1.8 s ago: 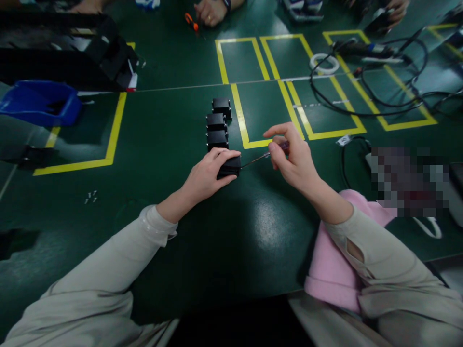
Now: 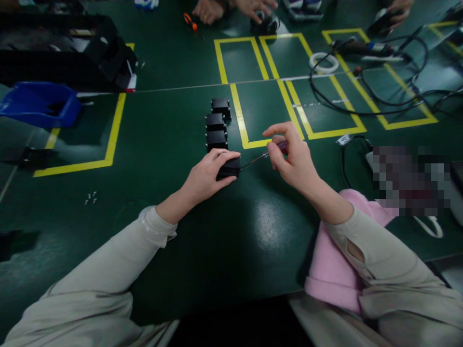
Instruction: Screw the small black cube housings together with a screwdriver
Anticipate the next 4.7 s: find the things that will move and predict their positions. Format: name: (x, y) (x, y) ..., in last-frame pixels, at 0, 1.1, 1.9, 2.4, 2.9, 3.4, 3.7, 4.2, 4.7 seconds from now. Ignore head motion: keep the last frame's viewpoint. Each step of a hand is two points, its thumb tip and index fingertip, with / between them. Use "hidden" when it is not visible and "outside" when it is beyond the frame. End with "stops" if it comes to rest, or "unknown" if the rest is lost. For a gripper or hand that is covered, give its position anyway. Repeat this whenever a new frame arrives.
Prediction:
right hand: (269, 146)/(264, 139) (267, 144)/(265, 142) (267, 145)/(264, 144) (268, 145)/(264, 141) (265, 144)/(265, 148) (264, 145)/(263, 147) (263, 144)/(264, 149) (265, 145)/(264, 145) (267, 146)/(263, 143)

